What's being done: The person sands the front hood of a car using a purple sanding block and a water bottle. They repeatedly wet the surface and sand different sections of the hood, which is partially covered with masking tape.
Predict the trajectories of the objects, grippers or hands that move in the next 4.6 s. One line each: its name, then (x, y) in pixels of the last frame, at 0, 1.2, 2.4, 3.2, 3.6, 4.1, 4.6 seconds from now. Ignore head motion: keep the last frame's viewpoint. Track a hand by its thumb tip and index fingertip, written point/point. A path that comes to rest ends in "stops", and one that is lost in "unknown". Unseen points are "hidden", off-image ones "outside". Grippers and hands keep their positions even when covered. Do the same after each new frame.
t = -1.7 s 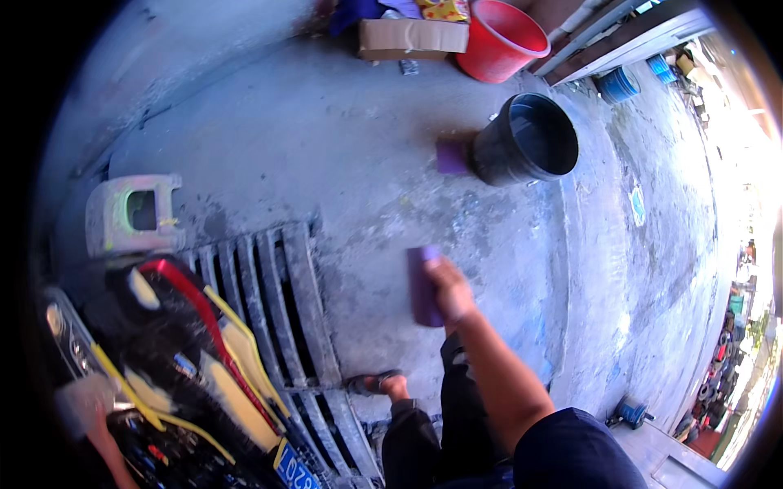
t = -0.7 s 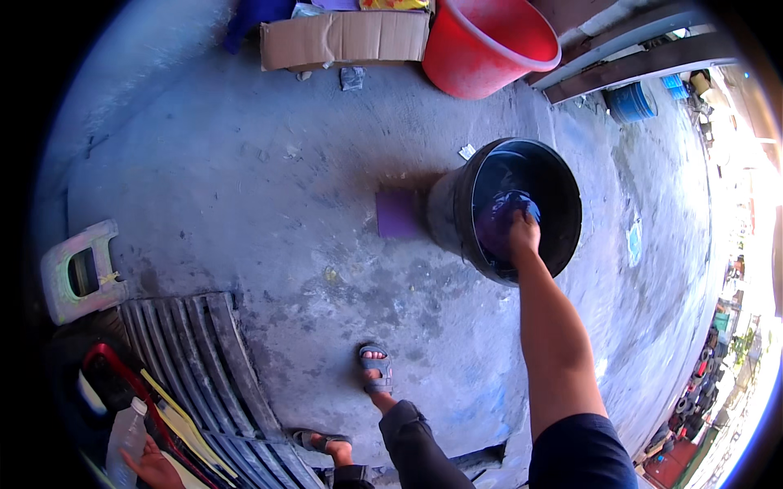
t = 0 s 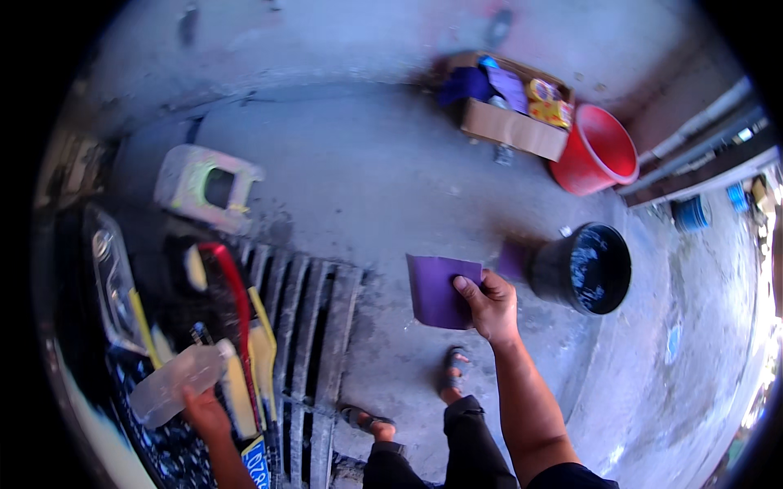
purple sandpaper sheet: (443, 291) (222, 394) (191, 359) (181, 376) (183, 367) (184, 377) (181, 355)
clear plastic water bottle: (179, 384) (218, 429) (81, 339) (90, 323) stops
left hand: (183, 384)/(181, 365) (225, 437)/(199, 404) (113, 370)/(98, 327) (103, 348)/(102, 325) (103, 344)/(103, 325) (104, 337)/(101, 318) (103, 337)/(102, 318)
right hand: (459, 275)/(457, 274) (229, 385)/(233, 366) (179, 343)/(179, 329) (165, 345)/(174, 340) (164, 332)/(169, 326) (166, 334)/(171, 329) (163, 321)/(166, 316)

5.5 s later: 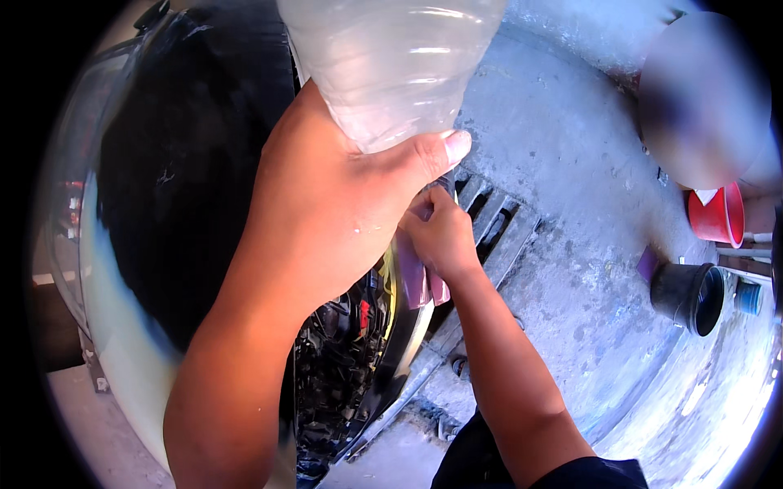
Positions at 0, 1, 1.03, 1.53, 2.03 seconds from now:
purple sandpaper sheet: (418, 274) (419, 281) (419, 283) (417, 301) (418, 297)
clear plastic water bottle: (391, 73) (425, 79) (428, 84) (448, 88) (446, 99)
left hand: (451, 140)/(438, 100) (475, 149)/(438, 85) (474, 154)/(439, 90) (471, 161)/(450, 125) (470, 168)/(449, 135)
right hand: (402, 205)/(422, 198) (406, 217)/(419, 214) (406, 217)/(419, 214) (401, 226)/(415, 221) (402, 228)/(414, 221)

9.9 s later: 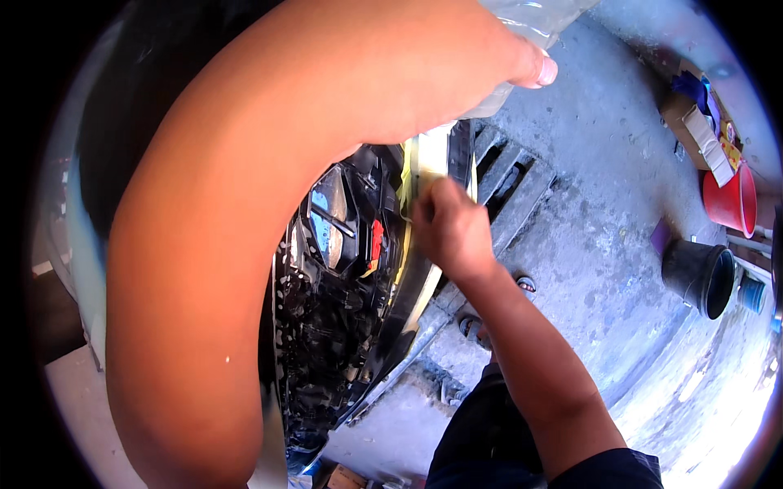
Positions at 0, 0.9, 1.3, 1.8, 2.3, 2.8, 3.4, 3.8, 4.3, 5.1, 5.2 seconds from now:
purple sandpaper sheet: hidden hidden hidden hidden hidden hidden hidden (429, 251) (429, 231) (436, 190) (428, 228)
clear plastic water bottle: (529, 27) (521, 22) (514, 12) (507, 23) (520, 25) (473, 89) (456, 32) (488, 5) outside outside outside
left hand: (573, 69)/(524, 55) (577, 67)/(528, 55) (585, 61)/(536, 46) (591, 68)/(544, 46) (585, 74)/(540, 52) (556, 74)/(525, 48) (553, 64)/(527, 26) (576, 57)/(546, 14) (574, 41)/outside (583, 52)/outside (571, 51)/outside
right hand: (409, 202)/(420, 196) (410, 193)/(423, 185) (408, 188)/(421, 180) (416, 212)/(428, 209) (415, 221)/(426, 218) (406, 194)/(420, 189) (402, 190)/(420, 183) (417, 208)/(432, 204) (401, 155)/(417, 157) (410, 132)/(421, 126) (404, 151)/(416, 146)

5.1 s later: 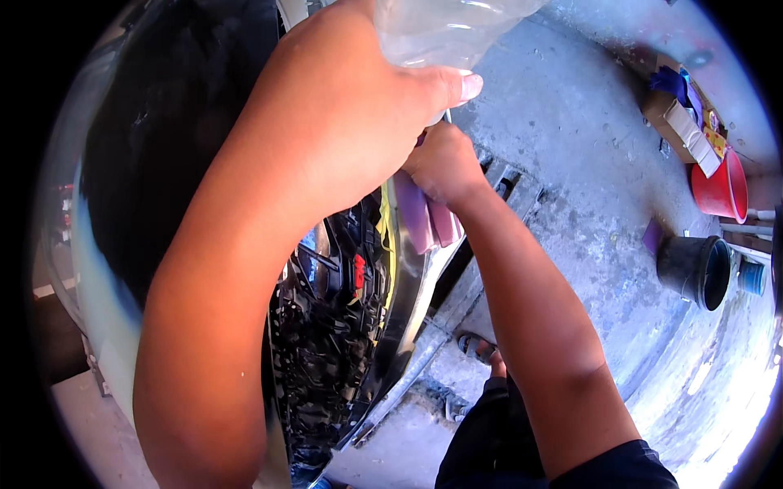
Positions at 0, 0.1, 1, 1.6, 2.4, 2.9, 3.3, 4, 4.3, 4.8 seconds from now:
purple sandpaper sheet: (425, 216) (419, 252) (430, 195) (433, 276) (497, 282) (498, 271) (503, 282) (424, 229) (422, 231) (421, 257)
clear plastic water bottle: (440, 33) (438, 36) (451, 21) (453, 18) (441, 51) (443, 108) hidden hidden hidden hidden
left hand: (519, 91)/(482, 23) (510, 92)/(475, 25) (464, 81)/(412, 50) (444, 89)/(423, 52) (504, 84)/(477, 51) (510, 94)/(476, 71) unknown
right hand: (397, 164)/(408, 158) (392, 182)/(404, 176) (397, 135)/(403, 133) (399, 218)/(409, 212) (426, 275)/(403, 226) (418, 257)/(398, 202) (426, 273)/(412, 230) (403, 238)/(424, 222) stops

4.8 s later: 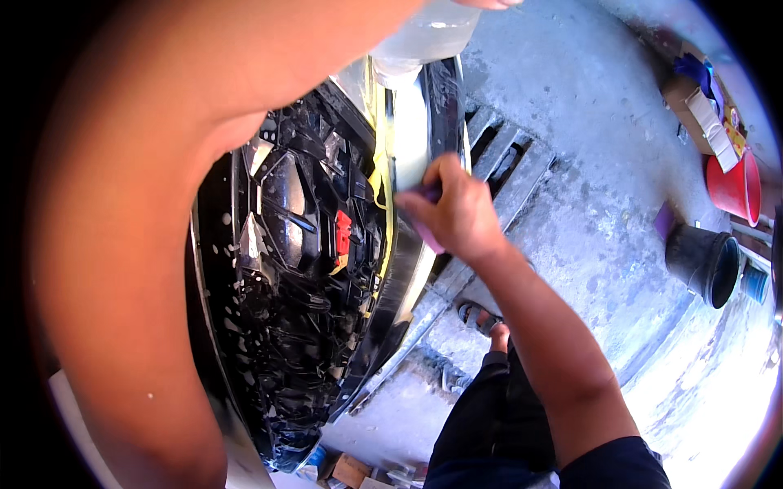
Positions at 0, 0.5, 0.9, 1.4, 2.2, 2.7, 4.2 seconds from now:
purple sandpaper sheet: (425, 218) (425, 191) (429, 181) (427, 181) (427, 192) (417, 202) (447, 229)
right hand: (401, 195)/(435, 176) (394, 166)/(438, 149) (396, 151)/(439, 135) (395, 154)/(435, 133) (395, 136)/(431, 126) (391, 139)/(427, 131) (404, 194)/(433, 164)

